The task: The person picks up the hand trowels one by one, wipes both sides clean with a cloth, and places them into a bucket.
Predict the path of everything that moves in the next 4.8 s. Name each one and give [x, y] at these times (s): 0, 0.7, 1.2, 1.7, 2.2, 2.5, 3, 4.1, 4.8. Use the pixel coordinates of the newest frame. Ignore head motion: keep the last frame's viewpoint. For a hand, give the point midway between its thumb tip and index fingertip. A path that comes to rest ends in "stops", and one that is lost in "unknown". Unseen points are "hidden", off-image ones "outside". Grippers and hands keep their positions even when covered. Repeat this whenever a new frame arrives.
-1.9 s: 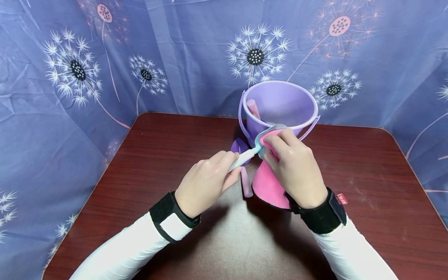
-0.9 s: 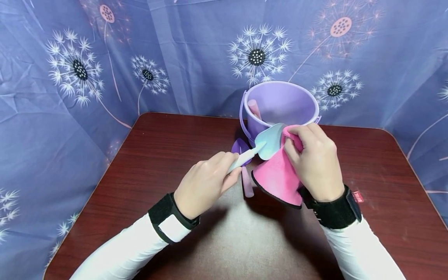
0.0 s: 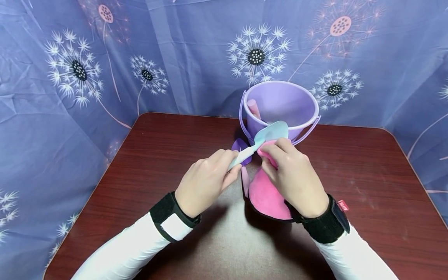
pink cloth with black trim: [267, 187] [284, 175] [268, 185] [272, 183] [283, 173] [280, 177] [266, 178] [279, 172] [265, 186]
right hand: [265, 155] [288, 138] [268, 152] [274, 147] [291, 134] [280, 140] [269, 142] [287, 136] [263, 157]

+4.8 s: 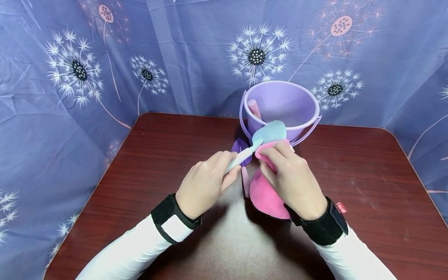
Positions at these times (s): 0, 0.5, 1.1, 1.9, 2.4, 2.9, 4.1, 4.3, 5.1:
light blue hand trowel: [253, 149] [253, 151] [245, 148] [238, 143] [247, 150] [247, 157] [247, 156] [245, 156] [246, 152]
pink cloth with black trim: [266, 187] [282, 179] [289, 171] [283, 173] [265, 173] [258, 176] [261, 173] [257, 171] [270, 165]
left hand: [238, 163] [238, 165] [232, 163] [225, 159] [234, 165] stops
right hand: [264, 157] [284, 143] [304, 133] [295, 139] [268, 142] [260, 142] [258, 146] [255, 150] [279, 132]

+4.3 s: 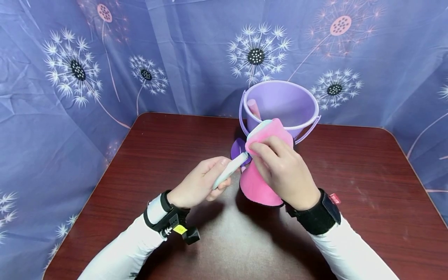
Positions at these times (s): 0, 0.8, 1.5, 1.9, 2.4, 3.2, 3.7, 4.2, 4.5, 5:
light blue hand trowel: [244, 156] [246, 152] [243, 146] [242, 147] [245, 152] [246, 149] [250, 156] [252, 156] [251, 158] [253, 160]
pink cloth with black trim: [257, 171] [270, 165] [256, 178] [264, 170] [279, 157] [258, 178] [278, 161] [273, 163] [262, 177] [275, 164]
left hand: [234, 167] [234, 167] [231, 162] [230, 164] [232, 168] [234, 166] [237, 171] [239, 171] stops
right hand: [255, 150] [279, 132] [256, 153] [272, 144] [290, 124] [259, 150] [289, 127] [279, 132] [259, 147] [283, 127]

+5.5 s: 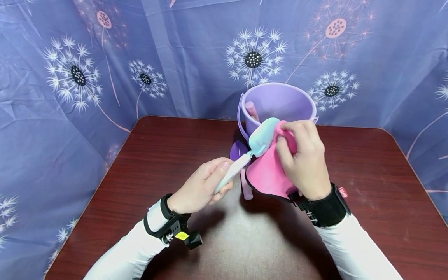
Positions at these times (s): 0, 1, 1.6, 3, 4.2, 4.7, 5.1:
light blue hand trowel: [249, 156] [245, 155] [248, 158] [242, 159] [241, 102] [259, 99] [264, 103]
pink cloth with black trim: [270, 166] [265, 174] [269, 164] [283, 166] [283, 198] [276, 206] [271, 209]
left hand: [236, 171] [233, 171] [235, 173] [228, 173] [229, 108] [250, 96] [262, 98]
right hand: [283, 131] [278, 147] [280, 131] [294, 132] [283, 165] [273, 173] [267, 178]

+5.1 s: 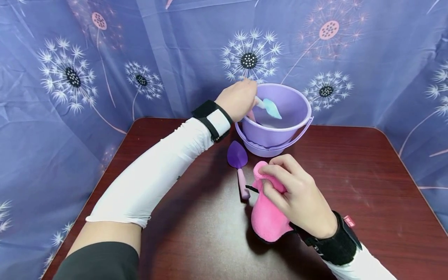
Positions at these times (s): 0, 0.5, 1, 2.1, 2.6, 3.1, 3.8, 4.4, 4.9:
light blue hand trowel: [260, 103] [263, 113] [263, 119] hidden [256, 120] stops
purple hand trowel with pink handle: [239, 170] [239, 170] [239, 170] [239, 170] [239, 170] [239, 170] [240, 169] [236, 169] [224, 166]
left hand: [258, 98] [265, 106] [264, 111] [268, 119] [273, 100] [240, 114] [243, 179] [237, 178] [225, 174]

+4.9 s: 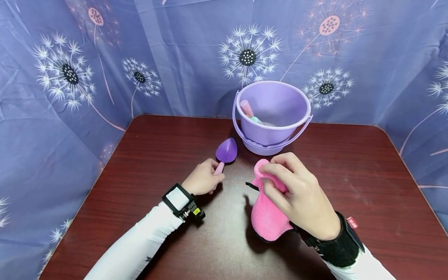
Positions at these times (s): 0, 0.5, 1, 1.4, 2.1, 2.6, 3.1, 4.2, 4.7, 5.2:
pink cloth with black trim: [268, 207] [268, 204] [267, 199] [265, 188] [257, 179] [269, 166] [256, 181] [265, 179] [254, 190] [271, 170]
purple hand trowel with pink handle: [222, 164] [210, 149] [216, 156] [228, 158] [239, 160] [238, 162] [239, 161] [237, 156] [235, 153] [234, 158]
left hand: [223, 172] [210, 160] [211, 167] [223, 168] [234, 172] [234, 174] [235, 173] [233, 168] [233, 165] [231, 170]
right hand: [265, 175] [265, 172] [265, 169] [259, 157] [252, 148] [272, 134] [250, 150] [263, 147] [249, 157] [273, 136]

